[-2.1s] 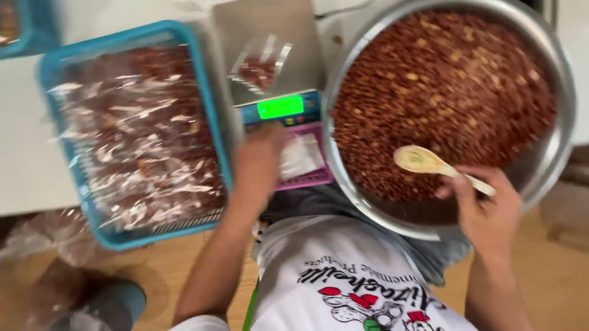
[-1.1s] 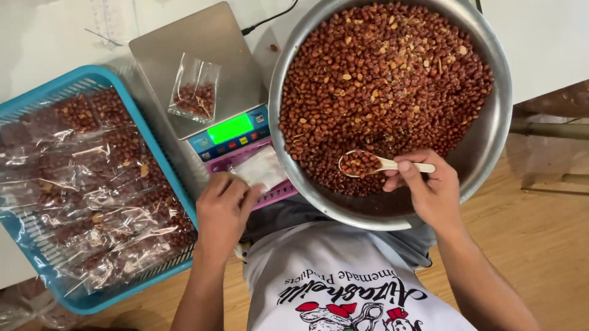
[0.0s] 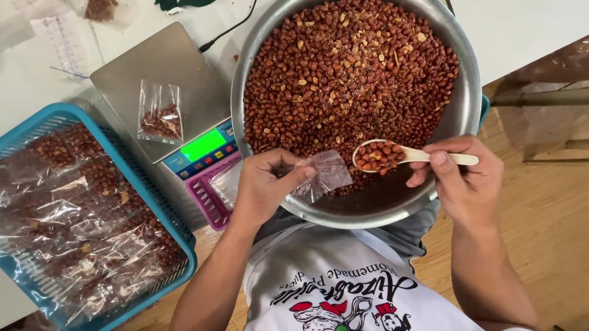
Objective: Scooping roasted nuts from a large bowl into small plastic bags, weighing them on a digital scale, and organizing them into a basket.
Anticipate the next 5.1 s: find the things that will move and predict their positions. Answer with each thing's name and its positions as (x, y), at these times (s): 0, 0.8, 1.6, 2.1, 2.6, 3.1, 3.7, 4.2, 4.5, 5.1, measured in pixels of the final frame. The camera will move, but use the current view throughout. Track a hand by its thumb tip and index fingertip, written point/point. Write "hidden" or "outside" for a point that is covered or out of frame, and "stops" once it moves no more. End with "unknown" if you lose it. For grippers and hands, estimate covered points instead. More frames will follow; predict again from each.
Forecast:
cream plastic spoon: (407, 154) (394, 161) (436, 132) (333, 175) (368, 159) (415, 150) (402, 146) (390, 136) (395, 147) (355, 169)
small clear plastic bag: (322, 175) (334, 176) (349, 148) (280, 151) (338, 175) (164, 100) outside (39, 251) (36, 252) (33, 256)
left hand: (313, 171)/(308, 170) (325, 179)/(324, 171) (350, 173)/(351, 138) (285, 171)/(266, 129) (339, 194)/(336, 161) (158, 87)/(170, 111) outside (16, 275)/(20, 247) (10, 272)/outside (257, 182)/(240, 186)
right hand: (434, 155)/(430, 151) (413, 158)/(410, 155) (460, 165)/(459, 147) (335, 174)/(343, 174) (388, 187)/(383, 179) (440, 164)/(439, 151) (421, 146)/(424, 142) (411, 136)/(408, 132) (414, 145)/(413, 142) (365, 166)/(367, 166)

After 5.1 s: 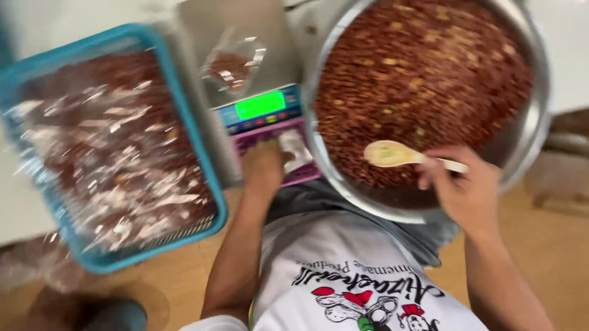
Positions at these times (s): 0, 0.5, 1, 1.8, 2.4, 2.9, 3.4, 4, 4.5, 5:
cream plastic spoon: (414, 157) (386, 149) (427, 162) (453, 163) (473, 146) (387, 160) (382, 155) (427, 139) (484, 138) (450, 152)
small clear plastic bag: hidden (280, 153) (359, 155) (406, 166) (230, 50) (200, 17) (301, 121) (344, 135) (379, 149) (217, 40)
left hand: (294, 156)/(276, 156) (290, 164)/(263, 177) (343, 146)/(350, 144) (409, 181)/(416, 154) (239, 40)/(240, 63) (222, 45)/(193, 6) (315, 143)/(281, 80) (349, 160)/(348, 109) (382, 153)/(388, 135) (235, 44)/(220, 27)
right hand: (427, 156)/(427, 157) (388, 144)/(383, 149) (451, 161)/(441, 157) (460, 193)/(459, 178) (493, 162)/(496, 157) (393, 159)/(396, 161) (391, 156)/(393, 156) (442, 143)/(441, 143) (499, 161)/(504, 158) (470, 164)/(472, 157)

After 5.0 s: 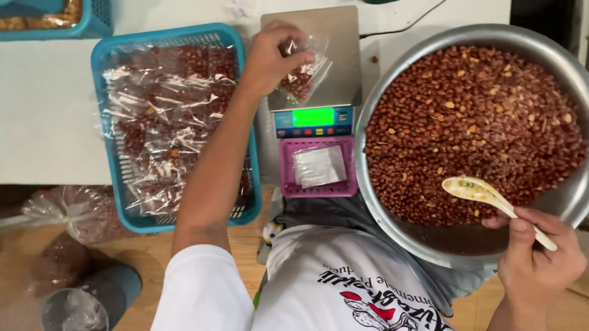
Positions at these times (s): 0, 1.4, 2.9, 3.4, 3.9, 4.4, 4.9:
cream plastic spoon: (499, 200) (446, 204) (493, 202) (538, 205) (502, 196) (422, 191) (426, 193)
small clear plastic bag: hidden hidden (450, 197) (451, 196) (303, 57) (307, 47) (370, 136)
left hand: (315, 57)/(306, 40) (325, 169)/(319, 166) (429, 189)/(430, 181) (446, 211)/(457, 180) (311, 45)/(307, 53) (305, 64)/(274, 23) (369, 158)/(357, 103)
right hand: (519, 216)/(520, 210) (457, 204)/(460, 201) (504, 215)/(505, 204) (551, 233)/(553, 230) (518, 208)/(521, 204) (429, 190)/(431, 191) (435, 195)/(435, 197)

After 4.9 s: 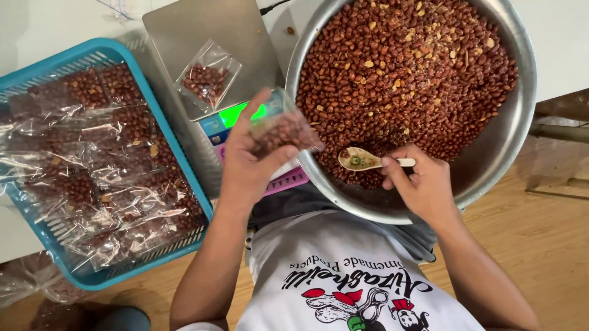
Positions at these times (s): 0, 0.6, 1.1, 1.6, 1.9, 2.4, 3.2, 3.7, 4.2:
cream plastic spoon: (377, 162) (429, 147) (462, 135) (441, 149) (440, 147) (420, 142) (367, 158) (393, 157) (432, 158)
small clear plastic bag: (286, 132) (348, 147) (355, 148) (193, 48) (71, 114) (87, 186) (108, 177) stops
small clear plastic bag: hidden hidden hidden hidden hidden hidden (271, 160) (286, 158) (348, 159)
left hand: (300, 151)/(271, 95) (350, 170)/(348, 116) (357, 158)/(362, 131) (214, 56)/(201, 37) (58, 102)/(71, 96) (82, 198)/(68, 185) (283, 174)/(265, 188) (281, 163)/(285, 166) (339, 150)/(337, 150)
right hand: (385, 162)/(387, 163) (443, 152)/(443, 148) (481, 163)/(487, 157) (458, 159)/(461, 153) (460, 150)/(460, 147) (435, 146)/(438, 146) (369, 152)/(368, 158) (414, 155)/(405, 152) (457, 160)/(448, 157)

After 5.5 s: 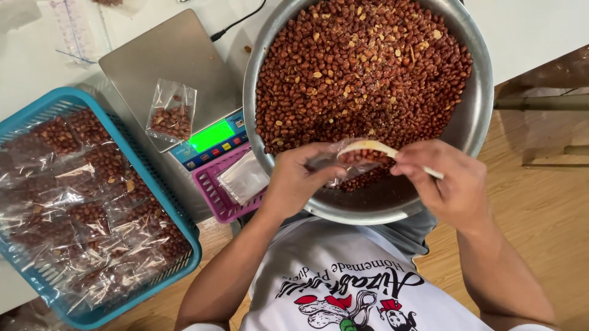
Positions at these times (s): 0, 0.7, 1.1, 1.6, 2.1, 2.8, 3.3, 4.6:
cream plastic spoon: (388, 151) (373, 155) (430, 124) (403, 144) (395, 140) (391, 140) (380, 135) (344, 154)
small clear plastic bag: (348, 164) (345, 166) (328, 159) (161, 86) outside (41, 257) (45, 279) (51, 269)
left hand: (343, 173)/(342, 149) (358, 180)/(358, 142) (327, 162)/(341, 156) (173, 74)/(173, 84) (20, 191)/(30, 218) (50, 249)/(42, 237) (44, 286)/(34, 271) (231, 184)/(213, 171)
right hand: (403, 168)/(401, 160) (390, 182)/(385, 168) (456, 151)/(459, 144) (421, 155)/(423, 147) (418, 142)/(418, 141) (412, 145)/(413, 139) (399, 135)/(398, 131) (356, 149)/(351, 148)

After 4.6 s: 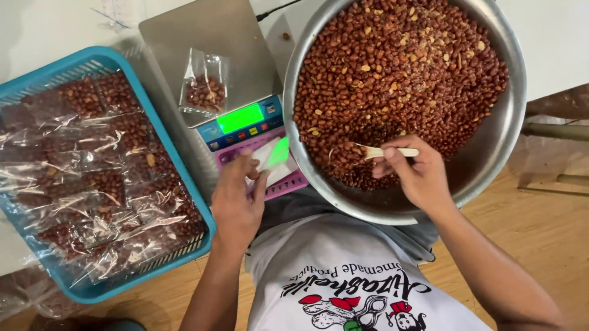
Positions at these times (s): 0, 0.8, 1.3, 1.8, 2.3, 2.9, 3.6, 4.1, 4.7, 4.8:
cream plastic spoon: (375, 153) (439, 156) (444, 154) (447, 150) (453, 145) (442, 145) (368, 170) (401, 165) (440, 148) (429, 152)
small clear plastic bag: (271, 156) (357, 167) (370, 165) (375, 158) (385, 157) (397, 151) (375, 125) (337, 149) (379, 164) (382, 166)
left hand: (264, 169)/(251, 154) (346, 155)/(349, 155) (361, 159)/(360, 153) (370, 156)/(365, 144) (385, 154)/(378, 147) (395, 174)/(403, 135) (368, 125)/(378, 108) (346, 167)/(339, 122) (382, 187)/(389, 138) (383, 187)/(385, 138)
right hand: (390, 149)/(383, 147) (464, 156)/(459, 156) (469, 154)/(461, 152) (471, 149)/(465, 148) (475, 142)/(467, 140) (463, 158)/(454, 153) (373, 171)/(380, 169) (414, 161)/(412, 166) (469, 176)/(457, 176) (457, 178)/(444, 175)

